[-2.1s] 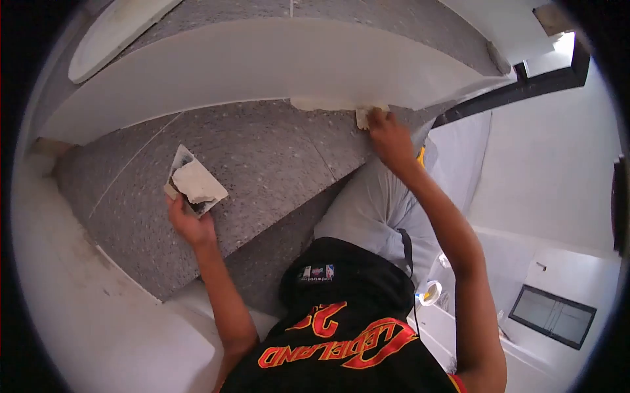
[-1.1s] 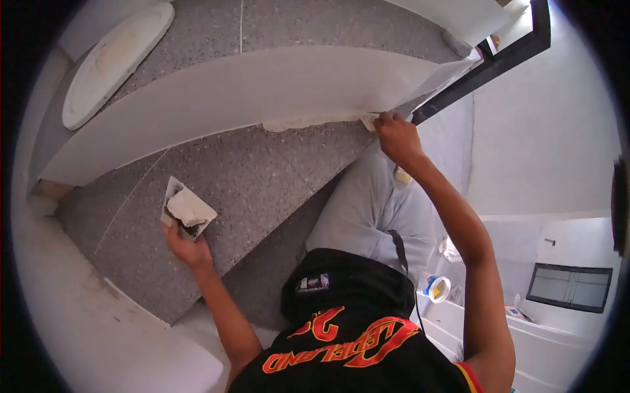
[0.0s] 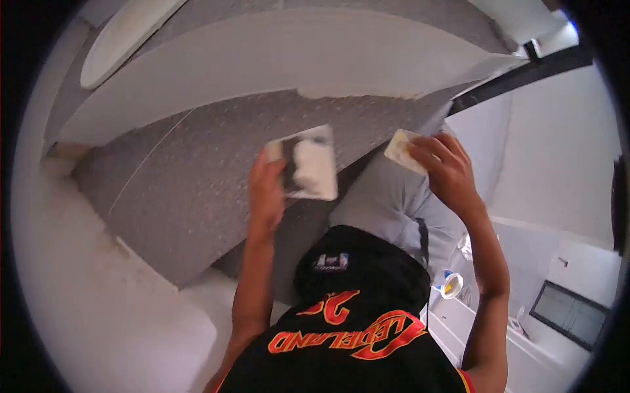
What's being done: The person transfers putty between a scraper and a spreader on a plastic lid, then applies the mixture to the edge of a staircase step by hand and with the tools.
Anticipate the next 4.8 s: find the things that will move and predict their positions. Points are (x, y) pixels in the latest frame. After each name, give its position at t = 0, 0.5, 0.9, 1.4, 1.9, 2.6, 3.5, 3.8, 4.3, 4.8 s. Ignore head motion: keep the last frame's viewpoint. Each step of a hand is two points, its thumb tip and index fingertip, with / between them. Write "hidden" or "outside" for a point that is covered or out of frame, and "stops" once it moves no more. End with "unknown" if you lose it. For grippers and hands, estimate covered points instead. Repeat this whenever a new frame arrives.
metal scraper loaded with putty: (307, 164) (315, 155) (244, 163) (279, 154) (294, 147) (196, 189) (195, 191) (194, 193) (248, 171) (366, 154)
yellow plastic spreader: (406, 150) (380, 182) (425, 105) (400, 122) (337, 144) (284, 115) (350, 98) (396, 98) (435, 113) (412, 164)
left hand: (278, 161)/(281, 146) (289, 152)/(294, 138) (222, 167)/(221, 146) (252, 167)/(260, 163) (263, 155)/(273, 139) (178, 200)/(173, 181) (178, 201)/(173, 187) (175, 204)/(175, 187) (225, 177)/(229, 155) (342, 144)/(353, 131)
right hand: (428, 161)/(415, 147) (402, 187)/(382, 177) (436, 114)/(432, 102) (409, 125)/(390, 110) (356, 144)/(330, 134) (303, 113)/(285, 107) (364, 99)/(360, 93) (409, 97)/(402, 92) (448, 123)/(437, 106) (419, 179)/(414, 157)

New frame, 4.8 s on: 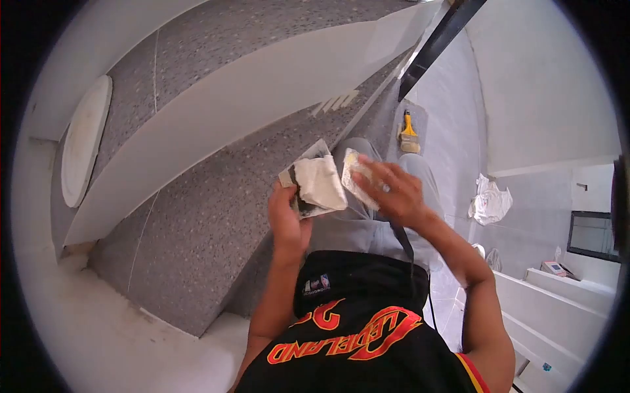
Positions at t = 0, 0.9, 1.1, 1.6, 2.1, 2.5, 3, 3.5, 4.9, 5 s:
metal scraper loaded with putty: (315, 182) (222, 186) (223, 189) (223, 190) (218, 196) (217, 197) (217, 197) (214, 202) (291, 155) (263, 165)
yellow plastic spreader: (360, 178) (381, 101) (376, 92) (382, 89) (391, 79) (401, 75) (408, 69) (414, 63) (404, 107) (417, 81)
left hand: (287, 182)/(297, 164) (207, 186)/(210, 170) (207, 190)/(209, 173) (206, 190)/(207, 172) (203, 197)/(201, 181) (199, 198)/(204, 183) (202, 199)/(204, 183) (199, 205)/(203, 191) (269, 151)/(271, 137) (246, 161)/(246, 146)
right hand: (375, 188)/(358, 172) (403, 112)/(391, 98) (393, 103)/(381, 90) (395, 93)/(384, 86) (403, 85)/(394, 78) (415, 84)/(403, 74) (420, 77)/(409, 68) (428, 72)/(417, 61) (421, 115)/(408, 102) (430, 95)/(419, 81)

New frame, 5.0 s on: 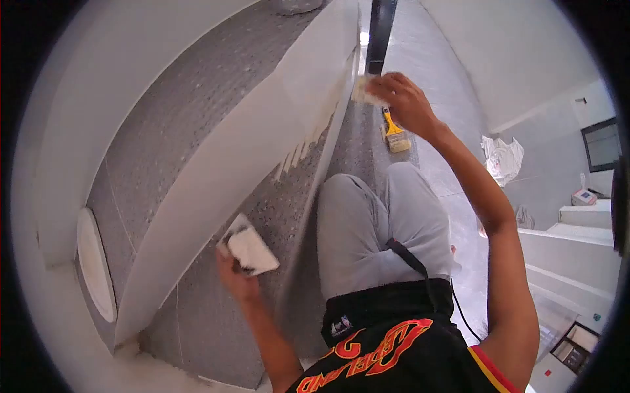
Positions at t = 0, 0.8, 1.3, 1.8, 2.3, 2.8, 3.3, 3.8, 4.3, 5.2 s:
metal scraper loaded with putty: (248, 247) (228, 267) (229, 267) (231, 265) (233, 264) (233, 259) (234, 256) (260, 269) (215, 313) (220, 311)
yellow plastic spreader: (368, 90) (369, 56) (365, 62) (367, 55) (355, 56) (328, 90) (283, 180) (274, 283) (252, 255) (100, 280)
left hand: (230, 251)/(226, 234) (213, 272)/(208, 257) (214, 272)/(208, 258) (218, 272)/(211, 256) (215, 272)/(212, 254) (216, 268)/(211, 251) (217, 268)/(212, 253) (250, 283)/(251, 264) (204, 326)/(198, 310) (210, 324)/(204, 311)
right hand: (390, 99)/(370, 89) (380, 60)/(370, 53) (375, 66)/(364, 56) (377, 59)/(372, 53) (369, 58)/(360, 54) (343, 103)/(342, 99) (299, 183)/(299, 174) (289, 284)/(250, 289) (267, 271)/(247, 266) (210, 276)/(190, 237)

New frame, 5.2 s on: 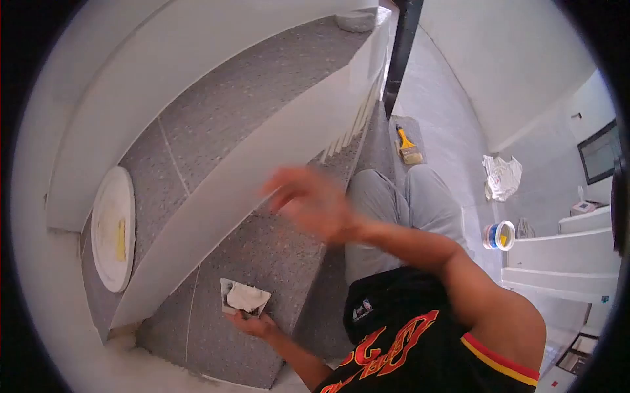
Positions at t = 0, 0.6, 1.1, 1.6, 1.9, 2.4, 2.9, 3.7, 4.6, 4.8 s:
metal scraper loaded with putty: (244, 298) (241, 302) (238, 304) (239, 302) (241, 301) (267, 283) (317, 250) (266, 284) stops
left hand: (233, 310)/(226, 297) (234, 313)/(223, 302) (229, 313)/(223, 303) (233, 313)/(223, 303) (231, 312)/(224, 301) (252, 293)/(250, 278) (299, 255)/(308, 237) (253, 289)/(250, 273) (256, 289)/(258, 276) (256, 288)/(255, 273)
right hand: (287, 209)/(276, 169) (387, 80)/(397, 67) (381, 81)/(389, 69) (376, 107)/(380, 80) (358, 140)/(365, 107) (344, 204)/(341, 157) (375, 234)/(344, 229) (367, 147)/(366, 121) (321, 172)/(327, 150) (313, 192)/(310, 167)

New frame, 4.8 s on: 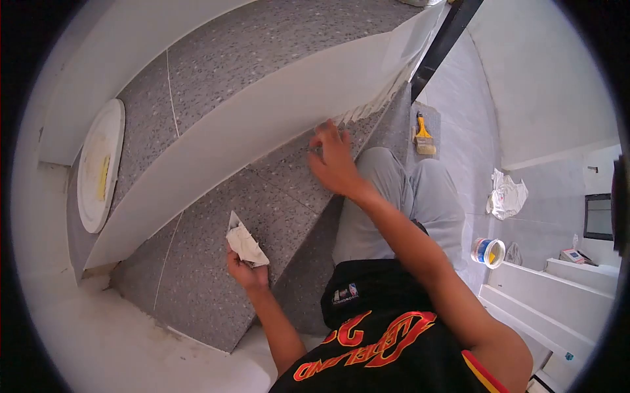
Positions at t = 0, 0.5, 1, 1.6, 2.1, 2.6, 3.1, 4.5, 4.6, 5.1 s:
metal scraper loaded with putty: (245, 243) (298, 235) (287, 238) (247, 237) (211, 255) (210, 254) (210, 253) (267, 222) (279, 217) (303, 209)
left hand: (232, 246)/(235, 229) (276, 233)/(287, 211) (262, 235)/(272, 211) (226, 241)/(232, 223) (197, 264)/(195, 248) (199, 264)/(196, 246) (198, 262)/(196, 245) (237, 213)/(253, 197) (251, 208)/(266, 189) (276, 198)/(290, 177)
right hand: (314, 156)/(317, 129) (339, 242)/(300, 217) (336, 223)/(315, 218) (334, 194)/(332, 182) (360, 121)/(367, 109) (302, 157)/(308, 140) (242, 198)/(249, 179) (345, 231)/(319, 203) (356, 218)/(339, 196) (371, 211)/(359, 199)

